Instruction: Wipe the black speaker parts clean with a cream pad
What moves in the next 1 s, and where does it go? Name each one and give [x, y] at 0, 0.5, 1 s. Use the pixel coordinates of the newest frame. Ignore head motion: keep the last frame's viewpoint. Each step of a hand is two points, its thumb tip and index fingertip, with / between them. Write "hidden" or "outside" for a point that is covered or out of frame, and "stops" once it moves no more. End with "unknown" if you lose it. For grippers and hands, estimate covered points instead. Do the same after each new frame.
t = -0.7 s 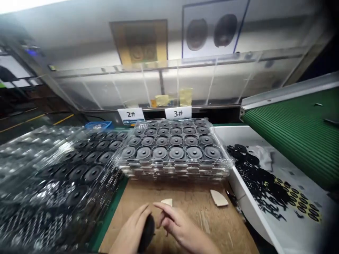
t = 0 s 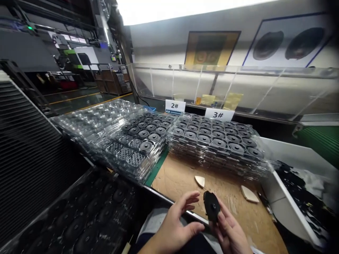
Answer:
black oval speaker part: [211, 206] [195, 189] [186, 164]
left hand: [204, 228]/[198, 193] [197, 197]/[189, 178] [183, 165]/[183, 160]
right hand: [216, 212]/[212, 196] [199, 192]/[194, 184] [207, 182]/[207, 177]

